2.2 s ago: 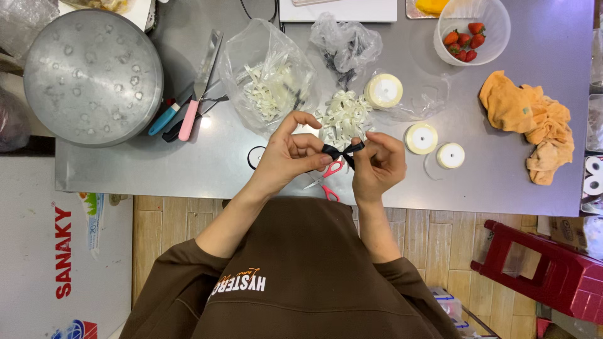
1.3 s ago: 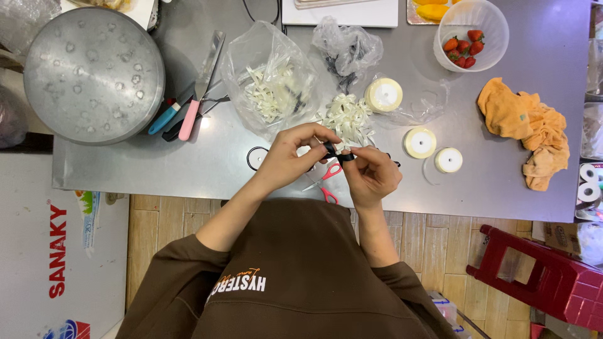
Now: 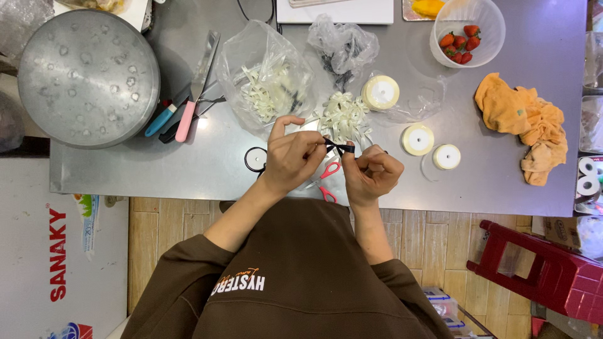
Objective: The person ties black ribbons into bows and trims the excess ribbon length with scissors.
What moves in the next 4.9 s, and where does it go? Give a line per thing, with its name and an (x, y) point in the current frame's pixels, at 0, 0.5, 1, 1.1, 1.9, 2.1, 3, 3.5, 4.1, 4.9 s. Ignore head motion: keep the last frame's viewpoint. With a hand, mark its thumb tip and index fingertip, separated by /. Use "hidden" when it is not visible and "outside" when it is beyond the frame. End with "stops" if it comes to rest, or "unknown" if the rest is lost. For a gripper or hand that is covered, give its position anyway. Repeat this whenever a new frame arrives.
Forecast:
red-handled scissors: (325, 182) (325, 182) (325, 182) (325, 182) (325, 182) (326, 184) (328, 179) (323, 178) (316, 182) (313, 178)
black ribbon bow: (338, 147) (330, 146) (342, 138) (343, 136) (324, 111) (323, 112) (319, 122) (319, 126) (300, 116) (342, 156)
long black ribbon strand: (254, 160) (254, 160) (254, 160) (254, 160) (291, 160) (295, 160) (287, 175) (286, 176) (280, 171) (280, 171)
left hand: (323, 142)/(319, 141) (315, 137)/(316, 124) (328, 146)/(324, 120) (331, 152)/(328, 127) (310, 146)/(317, 126) (313, 149)/(318, 126) (312, 161)/(318, 133) (311, 163)/(319, 137) (299, 145)/(303, 124) (326, 167)/(327, 161)
right hand: (348, 148)/(374, 156) (347, 154)/(358, 134) (349, 140)/(348, 139) (349, 138)/(348, 137) (333, 195)/(327, 172) (335, 196)/(330, 173) (329, 197)/(316, 174) (325, 191)/(315, 179) (322, 193)/(320, 168) (345, 162)/(344, 164)

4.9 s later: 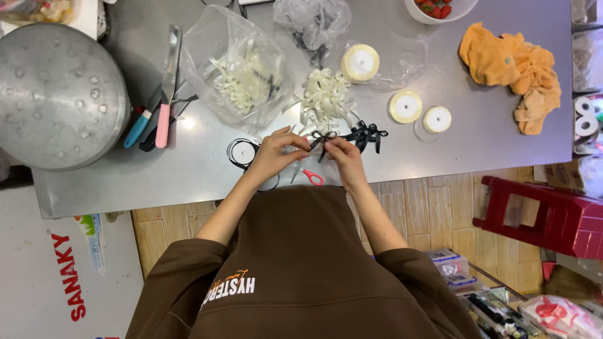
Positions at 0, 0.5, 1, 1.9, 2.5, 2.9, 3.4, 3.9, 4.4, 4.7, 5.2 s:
black ribbon bow: (322, 140) (374, 137) hidden hidden hidden hidden hidden hidden hidden hidden hidden
black ribbon bow: hidden hidden hidden (255, 133) (289, 132) (320, 128) (304, 114) (304, 117) (301, 128) (299, 132) (303, 128)
long black ribbon strand: (247, 160) (247, 160) (238, 175) (233, 165) (241, 167) (221, 159) stops
left hand: (306, 155)/(306, 149) (283, 156)/(283, 147) (236, 170)/(228, 165) (227, 138)/(222, 143) (278, 132)/(281, 133) (290, 139)/(288, 139) (292, 127)/(297, 116) (292, 123)/(294, 111) (294, 138)/(299, 126) (292, 142)/(299, 128) (293, 137)/(289, 116)
right hand: (327, 146)/(326, 148) (380, 140)/(382, 145) (339, 139)/(342, 141) (285, 126)/(284, 136) (304, 125)/(305, 130) (355, 120)/(350, 127) (321, 119)/(319, 113) (315, 122)/(311, 111) (305, 125)/(301, 123) (310, 136)/(302, 130) (308, 128)/(303, 124)

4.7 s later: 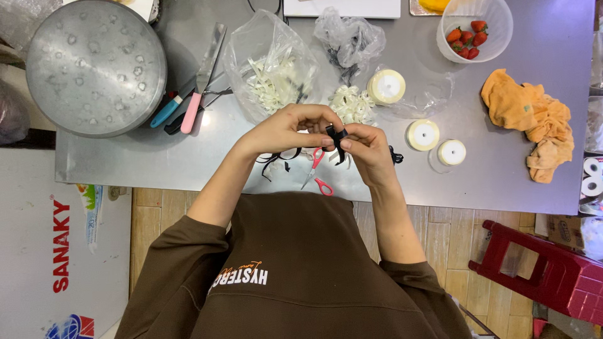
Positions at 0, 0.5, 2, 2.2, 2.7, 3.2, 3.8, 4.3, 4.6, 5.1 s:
black ribbon bow: (336, 137) (339, 133) (340, 138) (346, 136) (343, 130) (337, 132) (341, 132) (352, 130) (353, 131) (343, 138)
left hand: (331, 143)/(339, 132) (331, 140)/(331, 119) (337, 138)/(327, 102) (338, 145)/(332, 103) (334, 140)/(326, 104) (332, 134)/(319, 121) (329, 139)/(323, 109) (328, 142)/(336, 113) (330, 137)/(344, 120) (330, 134)/(339, 121)
right hand: (343, 142)/(337, 136) (342, 135)/(337, 131) (352, 134)/(358, 131) (365, 129)/(368, 128) (346, 138)/(363, 118) (338, 143)/(341, 129) (336, 142)/(338, 135) (353, 135)/(357, 137) (345, 139)/(352, 141) (337, 147)/(345, 141)

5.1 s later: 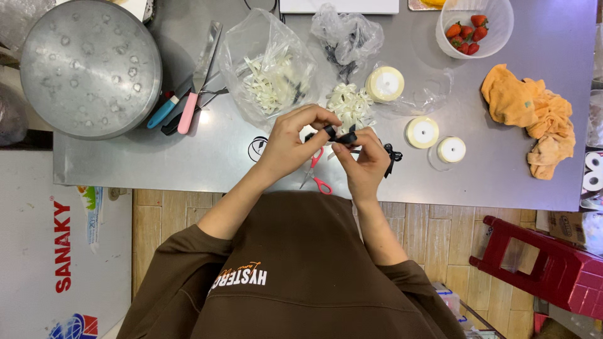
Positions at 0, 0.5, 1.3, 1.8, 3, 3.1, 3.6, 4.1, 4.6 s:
left hand: (327, 132)/(336, 119) (328, 130)/(333, 121) (324, 137)/(319, 125) (320, 137)/(314, 136) (321, 147)/(327, 119) (325, 141)/(325, 115) (325, 146)/(314, 125) (323, 135)/(325, 126) (324, 130)/(323, 121)
right hand: (334, 145)/(342, 140) (347, 128)/(352, 122) (350, 131)/(355, 128) (343, 136)/(359, 135) (349, 134)/(353, 130) (348, 132)/(355, 129) (352, 127)/(366, 129) (341, 132)/(346, 128) (348, 130)/(351, 124)

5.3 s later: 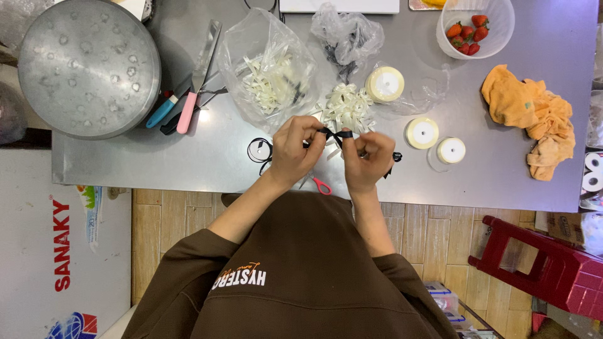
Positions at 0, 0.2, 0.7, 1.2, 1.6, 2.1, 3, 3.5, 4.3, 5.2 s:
red-handled scissors: (317, 180) (317, 180) (317, 180) (317, 180) (317, 180) (317, 180) (328, 175) (329, 175) (321, 174) (309, 171)
black ribbon bow: (334, 136) (326, 129) (332, 138) (334, 131) (329, 133) (325, 126) (317, 111) (325, 116) (314, 116) (342, 139)
left hand: (320, 129)/(315, 123) (312, 123)/(310, 112) (322, 140)/(323, 119) (330, 150)/(321, 128) (322, 157)/(318, 146) (314, 146)/(322, 135) (312, 145)/(317, 116) (312, 162)/(325, 123) (302, 161)/(313, 123) (333, 152)/(326, 146)
right hand: (347, 133)/(367, 137) (341, 145)/(356, 121) (334, 146)/(338, 139) (337, 136)/(343, 130) (334, 136)/(340, 129) (323, 191)/(310, 162) (341, 188)/(333, 173) (331, 195)/(323, 170) (319, 186)/(313, 173) (342, 147)/(341, 145)

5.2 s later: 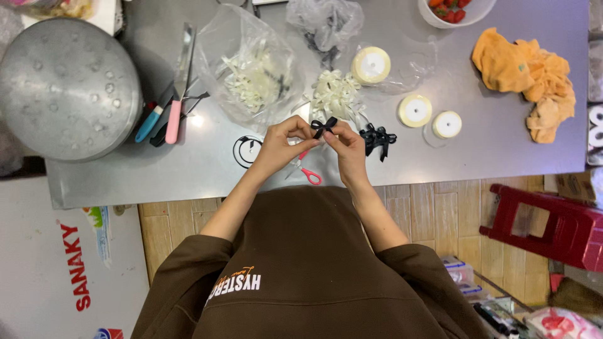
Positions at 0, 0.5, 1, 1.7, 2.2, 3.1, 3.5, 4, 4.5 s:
black ribbon bow: (323, 128) (384, 137) (363, 133) hidden hidden hidden hidden hidden hidden
long black ribbon strand: (247, 152) (247, 152) (242, 160) (247, 152) (261, 131) (305, 134) (299, 121) (306, 123) (301, 135)
left hand: (315, 143)/(308, 137) (287, 142)/(283, 137) (245, 177)/(236, 169) (253, 137)/(248, 138) (280, 150)/(272, 142) (299, 128)/(305, 122) (308, 121)/(312, 103) (311, 128)/(314, 116) (310, 136)/(317, 121)
right hand: (325, 135)/(324, 134) (390, 143)/(387, 144) (360, 138)/(362, 140) (289, 144)/(285, 145) (287, 129)/(282, 128) (368, 114)/(357, 119) (334, 116)/(331, 112) (339, 111)/(332, 113) (323, 117)/(318, 115)

